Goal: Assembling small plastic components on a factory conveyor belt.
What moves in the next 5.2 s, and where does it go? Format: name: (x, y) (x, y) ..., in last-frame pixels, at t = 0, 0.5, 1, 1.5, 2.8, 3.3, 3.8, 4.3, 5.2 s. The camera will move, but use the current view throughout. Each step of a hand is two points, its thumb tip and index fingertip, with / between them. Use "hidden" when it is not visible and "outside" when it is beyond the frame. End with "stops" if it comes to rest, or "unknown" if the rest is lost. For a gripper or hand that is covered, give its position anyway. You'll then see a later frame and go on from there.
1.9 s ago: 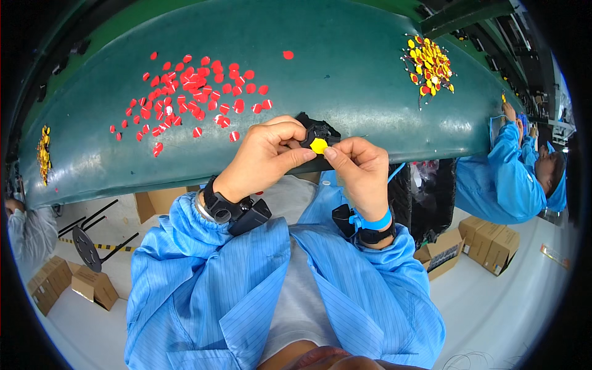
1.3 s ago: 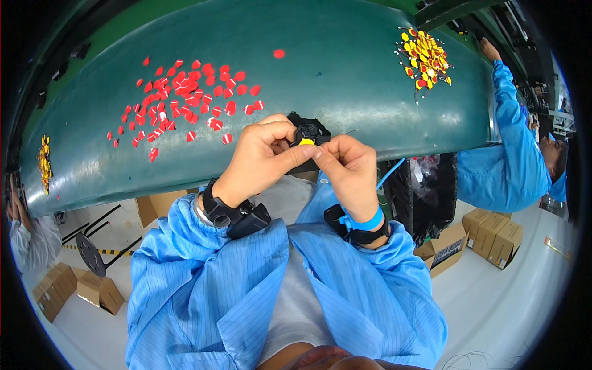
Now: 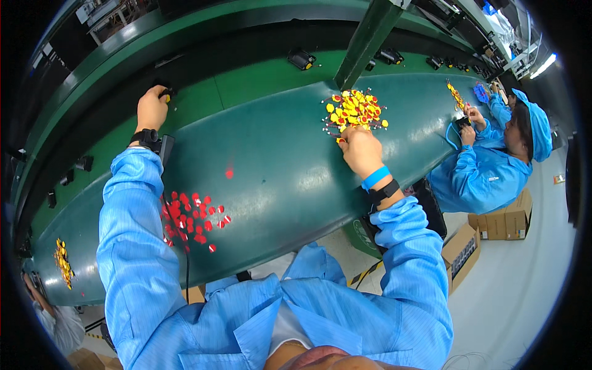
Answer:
black plastic housing: (165, 92) (171, 113) stops
yellow disc with wire: (204, 174) (171, 123) stops
yellow disc with wire: hidden (331, 134) (260, 218) (251, 230) (257, 240) (261, 231) (270, 245) (317, 192) (307, 195)
left hand: (165, 96)/(165, 89) (197, 115)/(197, 103) (248, 209)/(261, 221) (250, 232)/(248, 228) (251, 247)/(252, 242) (252, 241)/(254, 234) (256, 237)/(255, 236) (119, 223)/(118, 221) (130, 237)/(129, 232)
right hand: (344, 144)/(347, 140) (328, 142)/(331, 138) (267, 223)/(265, 213) (260, 237)/(259, 232) (264, 239)/(266, 245) (270, 228)/(271, 236) (274, 243)/(276, 247) (320, 198)/(320, 198) (310, 200)/(311, 200)

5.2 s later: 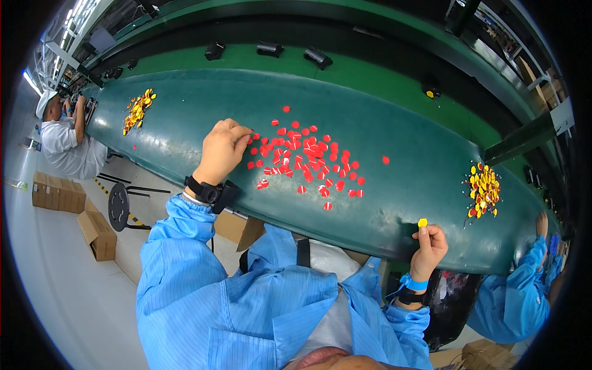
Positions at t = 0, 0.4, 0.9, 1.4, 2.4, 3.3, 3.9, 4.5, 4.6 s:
yellow disc with wire: (423, 223) (419, 222) (417, 218) (416, 215) (422, 200) (417, 238) (398, 240) stops
black plastic housing: (215, 52) (215, 52) (215, 52) (215, 52) (253, 38) (415, 230) (406, 234) (402, 231) (401, 231)
left hand: (247, 138)/(250, 134) (226, 136)/(225, 136) (225, 131)/(225, 133) (236, 129)/(231, 128) (253, 42)/(246, 45) (377, 237)/(377, 230) (372, 245)/(376, 235) stops
right hand: (423, 228)/(423, 229) (423, 228)/(423, 231) (424, 228)/(424, 230) (423, 229)/(423, 231) (419, 230)/(420, 236) (404, 243)/(403, 243) (388, 244)/(388, 249) stops

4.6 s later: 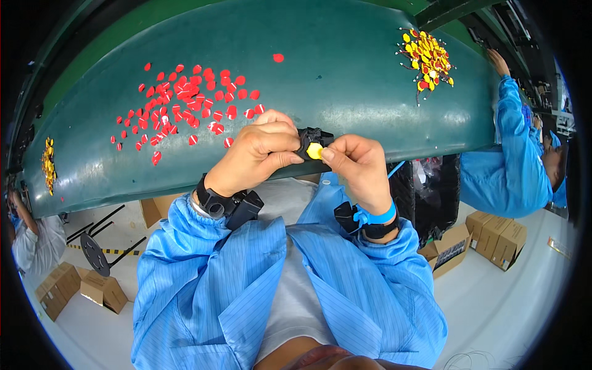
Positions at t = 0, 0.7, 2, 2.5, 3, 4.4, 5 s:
yellow disc with wire: (314, 151) (314, 152) hidden hidden outside stops
black plastic housing: (314, 142) (313, 143) (233, 18) outside outside stops
left hand: (300, 163)/(301, 151) (301, 168)/(297, 157) (229, 32)/(222, 28) outside (98, 139)/(97, 132) (113, 164)/(114, 162) (115, 162)/(117, 160)
right hand: (323, 153)/(324, 158) (321, 153)/(325, 160) (350, 131)/(353, 135) (354, 124)/(358, 135) (366, 113)/(366, 126) (359, 123)/(358, 125) (307, 101)/(333, 55)

